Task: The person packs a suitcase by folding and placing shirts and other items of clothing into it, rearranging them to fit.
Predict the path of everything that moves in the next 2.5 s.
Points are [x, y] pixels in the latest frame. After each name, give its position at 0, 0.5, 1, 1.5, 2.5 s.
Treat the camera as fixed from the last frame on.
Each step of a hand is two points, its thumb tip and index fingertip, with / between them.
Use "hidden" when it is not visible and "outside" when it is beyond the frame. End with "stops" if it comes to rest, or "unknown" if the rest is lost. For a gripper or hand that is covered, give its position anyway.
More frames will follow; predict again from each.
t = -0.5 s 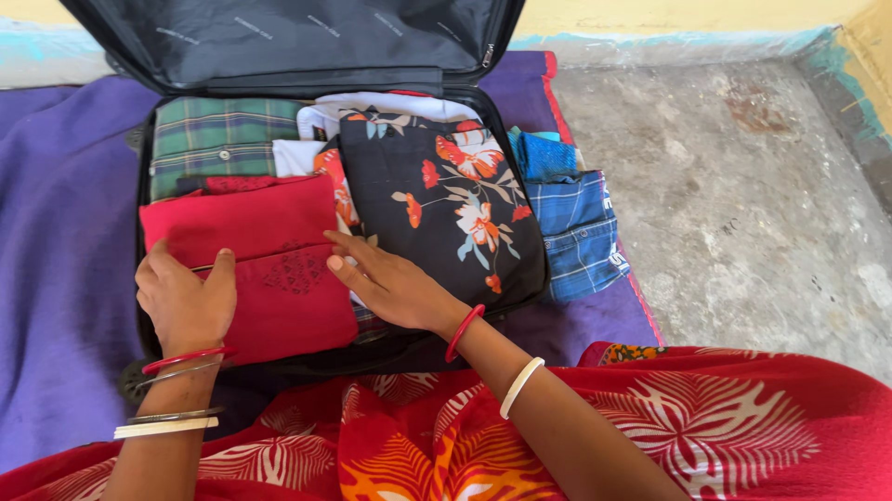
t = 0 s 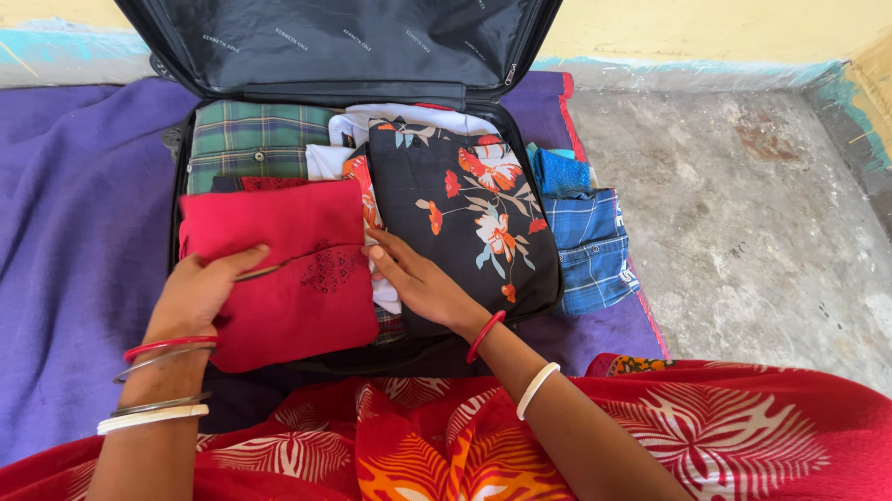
red garment with dark trim: [283, 273] [293, 277] [367, 259] stops
left hand: [253, 246]/[251, 241] [276, 261]/[288, 243] [292, 207]/[393, 206] [337, 236]/[337, 224] [448, 251]/[433, 235]
right hand: [376, 252]/[367, 235] [356, 274]/[373, 220] [377, 264]/[420, 186] [464, 204]/[478, 182] [460, 247]/[486, 205]

